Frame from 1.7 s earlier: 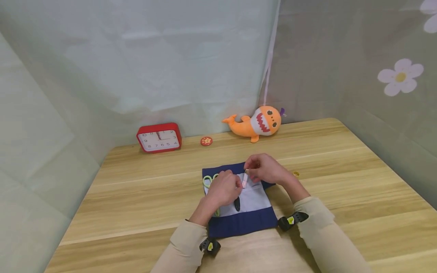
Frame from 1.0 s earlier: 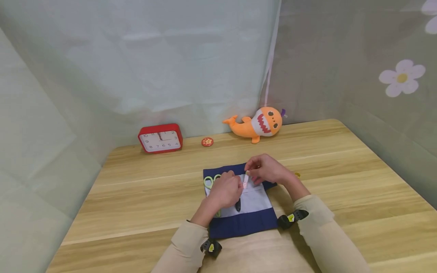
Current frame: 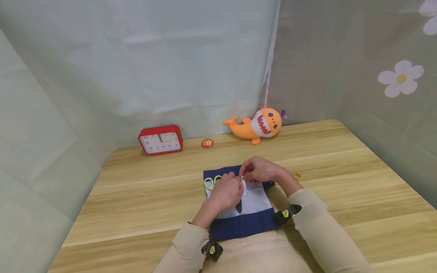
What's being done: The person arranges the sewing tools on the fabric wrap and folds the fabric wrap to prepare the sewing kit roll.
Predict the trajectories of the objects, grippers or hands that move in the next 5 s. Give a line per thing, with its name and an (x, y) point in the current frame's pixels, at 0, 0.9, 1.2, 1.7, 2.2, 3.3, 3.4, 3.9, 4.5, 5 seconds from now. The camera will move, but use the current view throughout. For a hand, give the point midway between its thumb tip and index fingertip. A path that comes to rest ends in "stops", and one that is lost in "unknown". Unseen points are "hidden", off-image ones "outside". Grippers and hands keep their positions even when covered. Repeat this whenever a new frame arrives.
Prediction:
small pink needle case: (244, 186) (245, 190) (246, 191) (246, 192) (246, 193) (246, 197) (246, 197) hidden hidden hidden
left hand: (234, 189) (234, 189) (234, 189) (234, 190) (234, 193) (237, 190) (238, 188) (244, 188) (247, 189) (248, 190)
right hand: (235, 178) (237, 183) (238, 184) (238, 185) (238, 186) (258, 166) (268, 164) (289, 171) (289, 176) (290, 178)

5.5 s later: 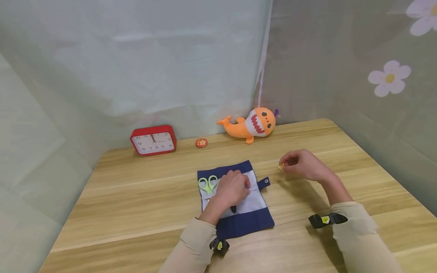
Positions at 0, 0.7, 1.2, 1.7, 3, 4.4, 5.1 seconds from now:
gold ring thimble: (281, 166) (253, 180) (252, 183) (252, 183) hidden (252, 185) (253, 186)
right hand: (273, 168) (247, 181) (246, 184) (246, 182) (245, 188) (246, 189) (247, 191)

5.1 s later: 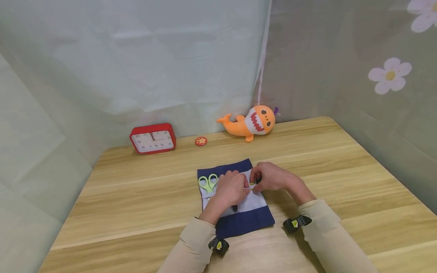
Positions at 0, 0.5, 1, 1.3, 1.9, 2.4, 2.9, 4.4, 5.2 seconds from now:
small pink needle case: hidden hidden hidden hidden (240, 191) (240, 191) (240, 191) (234, 183) (232, 181)
gold ring thimble: (252, 184) (252, 185) (252, 187) (252, 188) (252, 188) (252, 188) (252, 188) (233, 172) (230, 170)
left hand: (240, 191) (241, 191) (240, 191) (239, 191) (226, 174) (198, 168) (197, 172) (190, 220) (197, 204)
right hand: (246, 189) (246, 189) (247, 189) (247, 190) (251, 171) (264, 200) (260, 220) (257, 168) (255, 172)

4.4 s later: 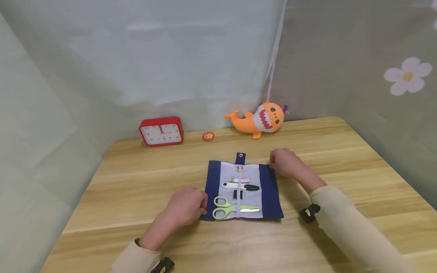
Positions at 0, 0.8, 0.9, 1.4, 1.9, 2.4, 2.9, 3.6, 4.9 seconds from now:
left hand: (196, 213) (203, 198) (202, 198) (203, 197) (203, 196) (203, 196) (203, 199) (204, 218) (202, 206)
right hand: (264, 165) (261, 169) (261, 171) (261, 170) (260, 169) (260, 168) (262, 172) (269, 208) (271, 198)

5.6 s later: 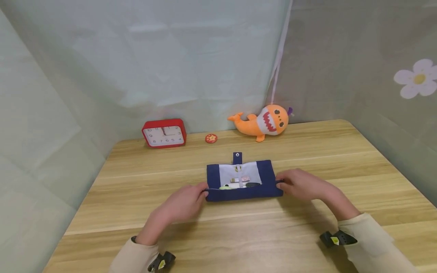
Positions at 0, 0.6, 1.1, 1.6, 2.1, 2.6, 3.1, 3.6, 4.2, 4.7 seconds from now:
left hand: (200, 197) (200, 187) (200, 190) (208, 180) (214, 182) (214, 183) (214, 184) (215, 186) (213, 194) (210, 192)
right hand: (270, 188) (264, 180) (263, 181) (263, 181) (264, 181) (264, 182) (264, 179) (262, 182) (262, 190) (265, 188)

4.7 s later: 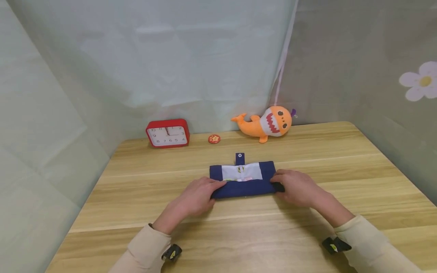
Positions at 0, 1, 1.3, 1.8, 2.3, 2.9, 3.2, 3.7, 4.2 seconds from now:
navy fabric tool wrap: (244, 181) (244, 174) (243, 172) stops
left hand: (213, 192) (214, 177) (213, 169) (211, 167) (208, 166) (234, 167) stops
right hand: (268, 189) (262, 170) (260, 166) (257, 163) (258, 162) (258, 163) (258, 164) (249, 160) (235, 156)

